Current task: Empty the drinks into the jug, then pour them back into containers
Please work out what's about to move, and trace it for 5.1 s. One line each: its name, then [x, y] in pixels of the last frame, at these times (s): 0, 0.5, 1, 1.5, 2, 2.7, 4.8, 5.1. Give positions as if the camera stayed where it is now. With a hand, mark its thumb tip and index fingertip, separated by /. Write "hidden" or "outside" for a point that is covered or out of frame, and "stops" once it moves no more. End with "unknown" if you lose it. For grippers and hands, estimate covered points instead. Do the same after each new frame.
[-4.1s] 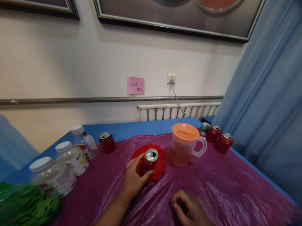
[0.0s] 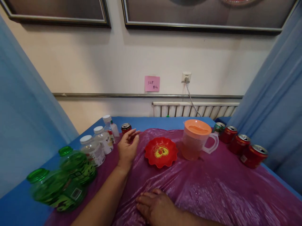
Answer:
red soda can with black top band: [126, 129] [127, 130] [127, 128] [159, 146] [171, 156] [174, 159] [157, 148] [157, 148]
clear plastic jug with orange lid: [194, 139] [194, 139] [194, 139] [194, 139] [194, 139] [194, 139] [187, 139] [187, 141]
left hand: [138, 135]/[135, 130] [130, 133]/[125, 126] [132, 127]/[123, 123] [165, 148]/[156, 136] [178, 160]/[167, 143] [176, 172]/[172, 148] [159, 155]/[155, 143] [160, 156]/[155, 144]
right hand: outside/[136, 211] [150, 217]/[145, 200] [167, 200]/[162, 197] [172, 182]/[179, 157] [173, 176]/[179, 157] [185, 181]/[179, 163] [188, 121]/[198, 127] [185, 123]/[198, 128]

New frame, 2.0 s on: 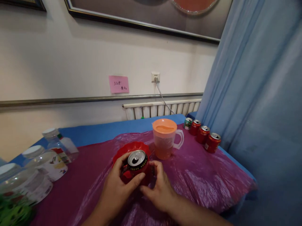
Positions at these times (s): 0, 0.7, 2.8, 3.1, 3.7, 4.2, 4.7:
red soda can with black top band: [137, 168] [138, 172] [126, 161] stops
clear plastic jug with orange lid: [164, 138] [164, 138] [156, 144] [156, 146] [155, 149] [154, 148] [152, 147]
left hand: [142, 172]/[133, 154] [139, 187]/[138, 159] [129, 168]/[124, 155] [129, 169]/[124, 156] stops
right hand: [143, 189]/[148, 165] [150, 194]/[147, 173] [153, 126]/[164, 131] [150, 128]/[164, 131] [146, 130]/[160, 133] [144, 129]/[160, 131] [141, 128]/[159, 130]

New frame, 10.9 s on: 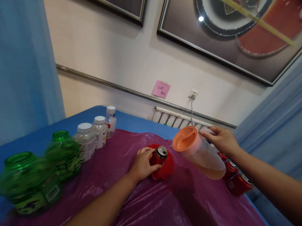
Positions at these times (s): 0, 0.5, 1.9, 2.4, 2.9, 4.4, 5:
red soda can with black top band: [159, 157] [160, 157] [159, 157] [159, 158] [160, 158] [166, 154] [170, 155]
clear plastic jug with orange lid: [199, 153] [199, 153] [199, 154] [199, 155] [198, 155] [192, 151] [194, 152]
right hand: [199, 131]/[212, 139] [199, 131]/[210, 140] [198, 132]/[209, 141] [198, 133]/[212, 141] [197, 134]/[211, 142] [212, 149]/[210, 154] [177, 173]/[179, 162]

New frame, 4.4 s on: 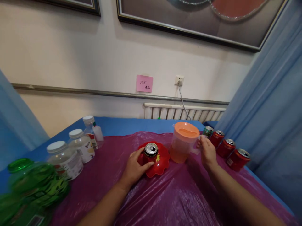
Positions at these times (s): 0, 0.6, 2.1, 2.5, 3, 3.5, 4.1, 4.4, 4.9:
red soda can with black top band: [150, 155] [152, 157] [254, 170] [255, 178] stops
green plastic bottle: [21, 212] [21, 212] [21, 212] [21, 212] [21, 212] [21, 212] [21, 212] [21, 212] outside
left hand: [152, 162]/[146, 148] [153, 164]/[148, 148] [151, 155]/[150, 150] [150, 156]/[150, 151] [138, 155]/[138, 149] [133, 148]/[132, 143] [107, 191]/[104, 178] outside [33, 211]/[5, 221]
right hand: [202, 136]/[202, 141] [168, 169]/[170, 158] [247, 164]/[257, 165] [241, 182]/[245, 173] outside outside outside outside outside/[153, 219]

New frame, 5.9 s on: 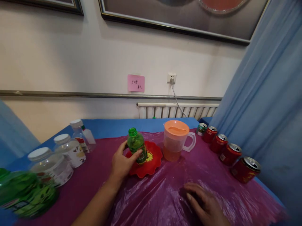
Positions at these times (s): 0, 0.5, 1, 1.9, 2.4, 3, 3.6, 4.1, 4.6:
clear plastic jug with orange lid: [175, 141] [174, 141] [171, 140] [162, 135] [156, 137] [156, 136] [158, 135] [159, 134] [161, 133]
green plastic bottle: [137, 146] [139, 152] stops
left hand: [140, 149]/[133, 141] [142, 157]/[135, 146] [142, 158]/[135, 148] [143, 160]/[138, 148] stops
right hand: [188, 196]/[184, 190] [190, 138]/[190, 140] unknown

